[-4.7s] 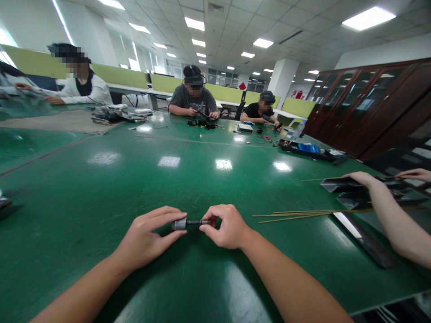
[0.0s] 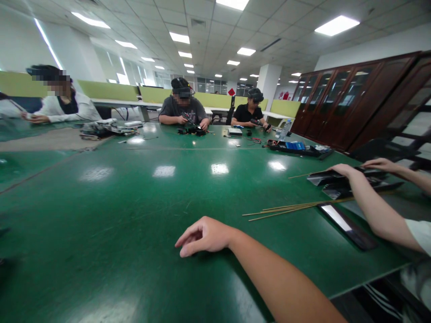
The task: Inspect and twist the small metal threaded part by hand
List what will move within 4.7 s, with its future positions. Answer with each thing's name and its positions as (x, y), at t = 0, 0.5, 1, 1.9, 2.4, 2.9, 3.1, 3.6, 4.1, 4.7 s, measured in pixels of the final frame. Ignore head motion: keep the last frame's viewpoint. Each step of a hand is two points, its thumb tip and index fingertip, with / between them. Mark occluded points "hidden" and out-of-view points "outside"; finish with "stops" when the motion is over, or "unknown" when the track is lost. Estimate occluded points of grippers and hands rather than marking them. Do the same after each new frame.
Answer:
right hand: (183, 259)/(175, 248) (182, 260)/(175, 248) (184, 237)/(184, 230) (190, 229)/(187, 212) (185, 234)/(182, 226) (184, 235)/(182, 231) (184, 235)/(183, 231) (185, 236)/(184, 231) (185, 234)/(185, 230) (183, 230)/(186, 226)

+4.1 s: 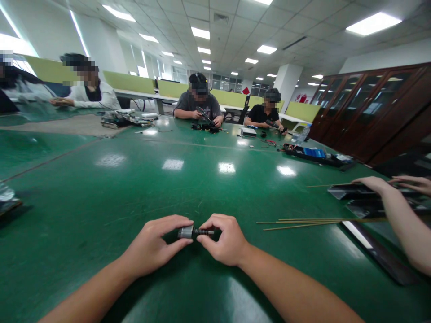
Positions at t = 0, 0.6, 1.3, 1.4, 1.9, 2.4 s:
small metal threaded part: (193, 232) (192, 228) (191, 225) stops
left hand: (187, 239)/(193, 225) (185, 235)/(190, 221) (184, 232)/(189, 217) stops
right hand: (201, 237)/(201, 233) (199, 232)/(202, 228) (203, 230)/(205, 227) (203, 229)/(205, 226) stops

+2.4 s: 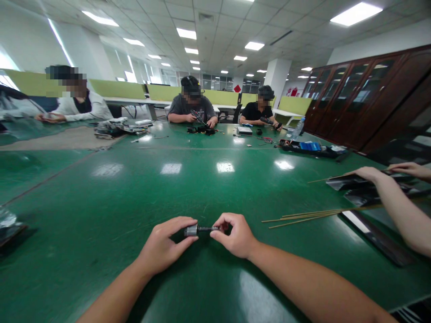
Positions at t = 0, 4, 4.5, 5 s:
right hand: (213, 233)/(215, 232) (208, 243)/(201, 248) (208, 247)/(201, 251) (212, 242)/(205, 243)

